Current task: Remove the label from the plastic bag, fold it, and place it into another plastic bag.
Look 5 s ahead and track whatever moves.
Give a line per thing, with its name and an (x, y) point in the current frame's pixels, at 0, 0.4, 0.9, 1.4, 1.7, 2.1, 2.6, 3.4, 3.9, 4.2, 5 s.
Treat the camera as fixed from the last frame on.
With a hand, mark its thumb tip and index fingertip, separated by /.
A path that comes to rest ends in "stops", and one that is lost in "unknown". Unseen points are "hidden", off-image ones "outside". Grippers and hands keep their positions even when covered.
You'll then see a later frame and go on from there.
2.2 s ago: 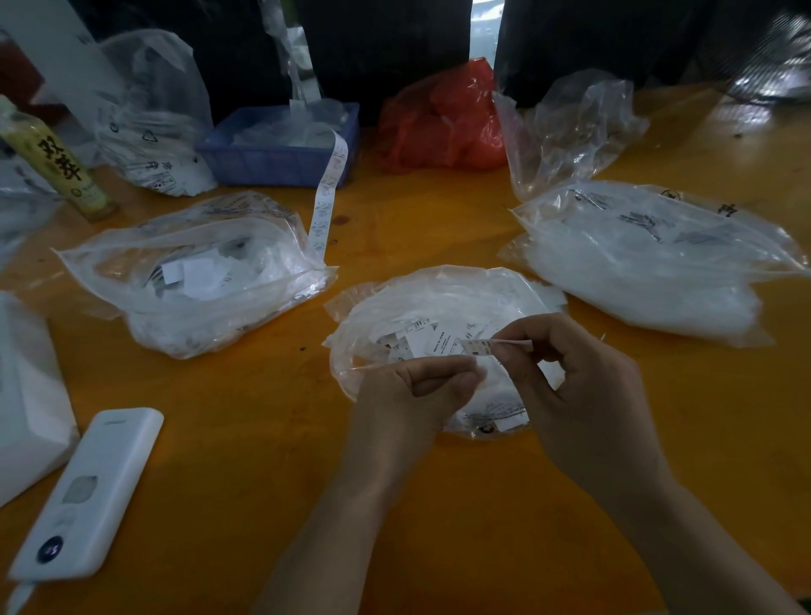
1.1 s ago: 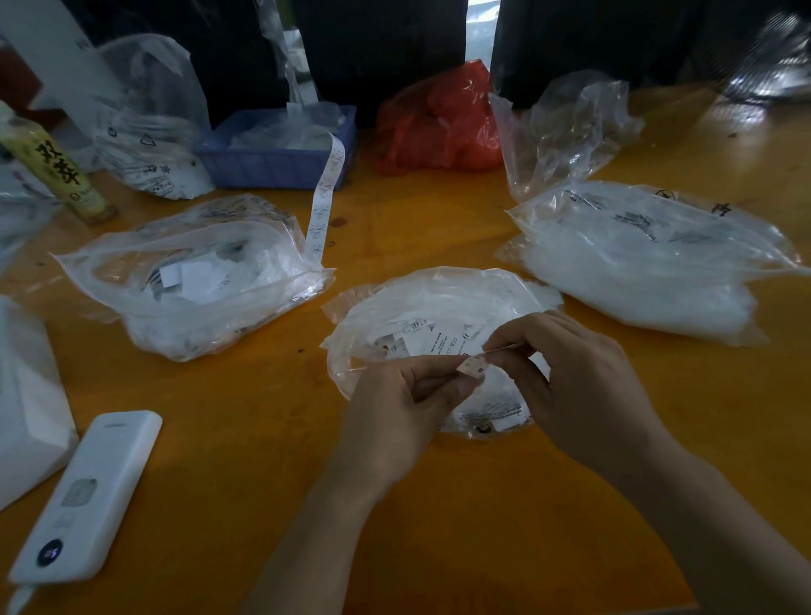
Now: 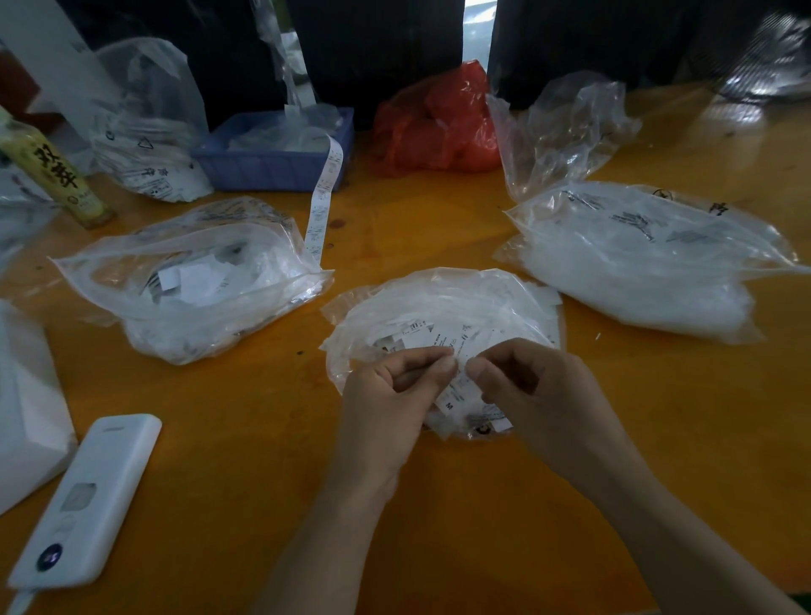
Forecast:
white printed label: (452, 396) (443, 400) (374, 319) (214, 281) (190, 278) stops
white printed label: hidden hidden hidden hidden hidden (427, 373) (434, 341) (431, 365) (462, 381) (458, 384) (459, 403)
left hand: (449, 358)/(452, 348) (447, 355)/(448, 343) (350, 322)/(344, 299) (165, 284)/(185, 276) (321, 284)/(325, 272) (433, 361)/(419, 347) (442, 331)/(434, 324) (435, 359)/(444, 359) (444, 351)/(468, 385) (445, 364)/(465, 368) (447, 351)/(461, 345)
right hand: (466, 368)/(468, 367) (461, 375)/(461, 368) (482, 349)/(478, 344) (447, 364)/(452, 334) (452, 344)/(450, 344) (479, 347)/(472, 351) (626, 247)/(615, 264) (669, 204)/(636, 230) (488, 385)/(481, 371) (474, 373)/(463, 371) (458, 368)/(458, 361)

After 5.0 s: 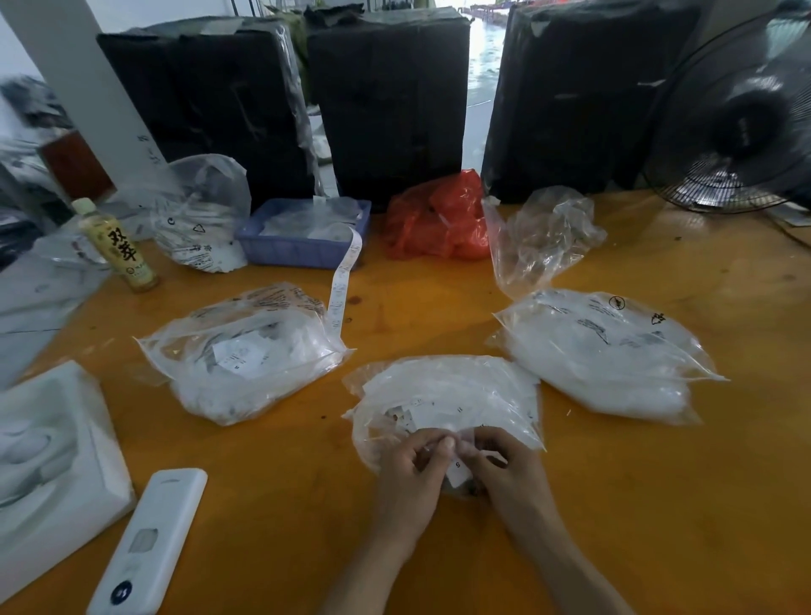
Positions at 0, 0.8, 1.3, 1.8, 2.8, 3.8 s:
white printed label: (457, 470) (504, 410) (478, 444) (497, 404) (486, 406) (443, 463)
left hand: (449, 428)/(460, 425) (451, 435)/(453, 432) (448, 439)/(447, 424) (461, 436)/(458, 426) (473, 444)/(474, 426) (450, 428)/(455, 420)
right hand: (457, 442)/(457, 436) (496, 422)/(499, 430) (475, 443)/(476, 451) (482, 412)/(486, 418) (470, 419)/(471, 409) (461, 445)/(457, 437)

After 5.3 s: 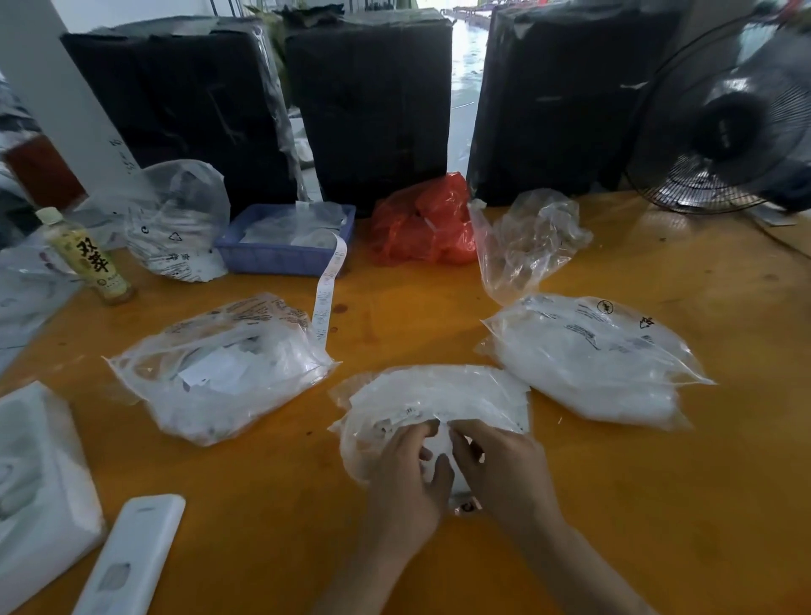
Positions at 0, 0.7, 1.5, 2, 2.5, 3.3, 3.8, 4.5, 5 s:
white printed label: (437, 448) (442, 463) (436, 472) (435, 477) (442, 476) (434, 467) (431, 471) (437, 474) (487, 427)
left hand: (445, 445)/(439, 410) (436, 446)/(435, 458) (427, 466)/(437, 463) (425, 462)/(447, 453) (426, 419)/(453, 429) (414, 433)/(439, 426) (418, 436)/(433, 425) (441, 462)/(435, 449) (431, 460)/(428, 448)
right hand: (453, 434)/(448, 425) (585, 353)/(581, 364) (579, 349)/(585, 355) (591, 318)/(582, 322) (444, 442)/(451, 447) (450, 431)/(448, 441) (440, 464)/(438, 449) (448, 468)/(447, 467) (472, 437)/(484, 407)

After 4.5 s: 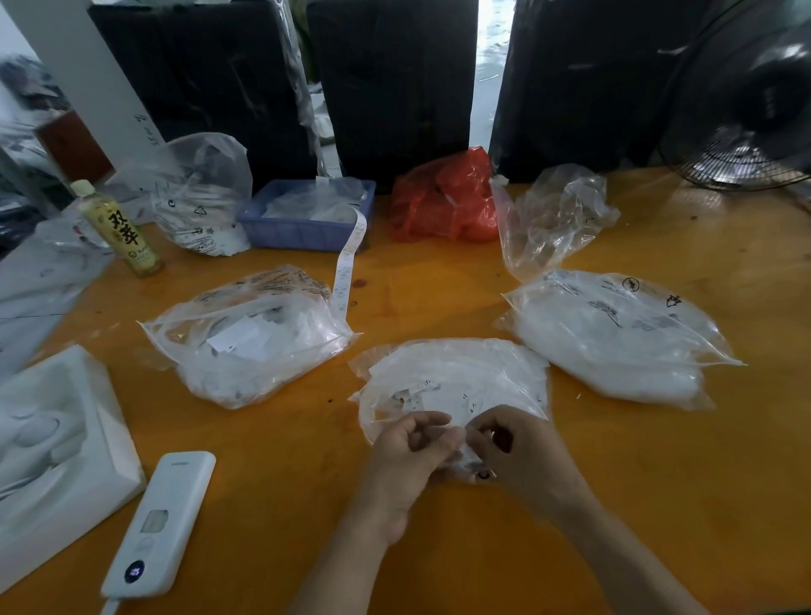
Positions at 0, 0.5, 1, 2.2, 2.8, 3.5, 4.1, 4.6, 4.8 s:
white printed label: (456, 437) (506, 394) (491, 396) (454, 429) (303, 332) (233, 337) stops
left hand: (460, 427)/(454, 417) (449, 426)/(446, 416) (456, 420)/(464, 417) (449, 415)/(451, 407) (311, 327)/(310, 321) (343, 349)/(339, 347) (438, 422)/(441, 404) (471, 389)/(488, 385) (453, 398)/(454, 394)
right hand: (466, 434)/(465, 433) (491, 405)/(503, 377) (492, 386)/(494, 387) (462, 433)/(464, 414) (468, 419)/(465, 415) (467, 414)/(474, 394) (456, 407)/(465, 395) (461, 414)/(470, 409) (494, 387)/(486, 378)

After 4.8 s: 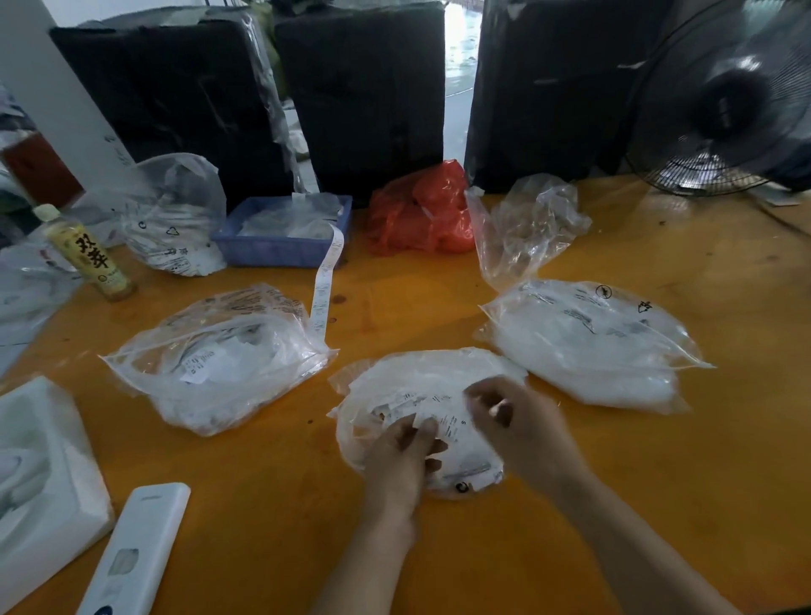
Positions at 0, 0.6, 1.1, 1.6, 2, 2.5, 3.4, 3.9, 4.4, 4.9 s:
white printed label: (426, 425) (419, 443) (425, 446) (424, 443) (427, 433) (421, 432) (438, 440) (444, 447) (456, 425) (477, 453)
left hand: (432, 414)/(433, 410) (419, 441)/(416, 423) (423, 447)/(403, 410) (421, 445)/(404, 405) (427, 423)/(449, 416) (441, 418)/(435, 410) (429, 423)/(440, 436) (439, 424)/(436, 449) (441, 439)/(443, 442) (451, 448)/(451, 437)
right hand: (472, 402)/(463, 393) (575, 323)/(576, 348) (596, 322)/(591, 340) (587, 318)/(582, 325) (480, 387)/(484, 392) (441, 436)/(450, 440) (448, 423)/(450, 441) (470, 427)/(449, 423) (453, 429)/(448, 439) (442, 453)/(446, 452)

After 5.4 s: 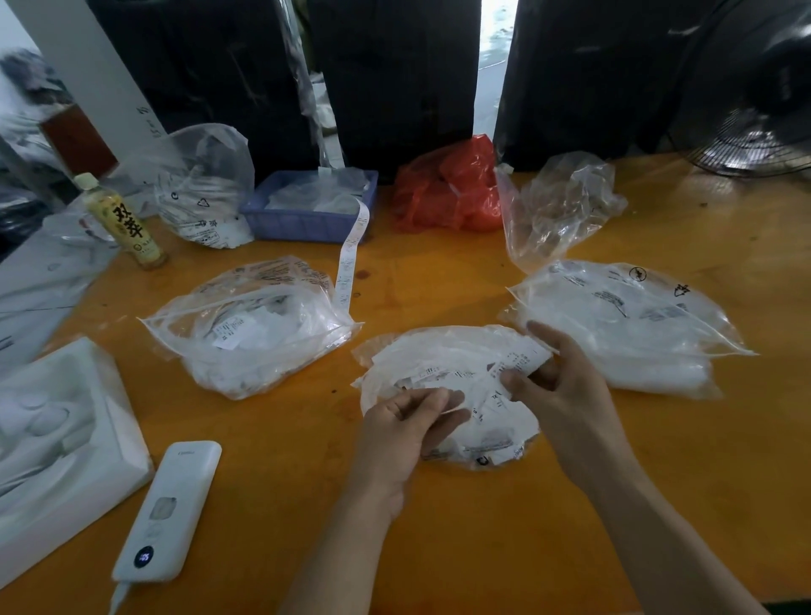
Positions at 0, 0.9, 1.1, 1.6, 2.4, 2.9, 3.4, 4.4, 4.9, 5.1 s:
white printed label: (521, 359) (507, 373) (489, 388) (495, 393) (510, 390) (491, 407) (496, 411) (467, 421) (448, 423) (439, 413)
left hand: (444, 390)/(456, 389) (458, 396)/(469, 394) (454, 397)/(465, 398) (449, 398)/(462, 398) (461, 406)/(463, 393) (451, 402)/(460, 391) (453, 400)/(455, 391) (461, 410)/(454, 398) (455, 402)/(454, 394) (448, 400)/(450, 386)
right hand: (500, 370)/(522, 324) (495, 369)/(489, 366) (493, 380)/(486, 378) (482, 394)/(485, 386) (487, 391)/(494, 387) (483, 409)/(484, 406) (483, 413)/(482, 412) (485, 400)/(487, 395) (462, 414)/(468, 411) (465, 404)/(463, 403)

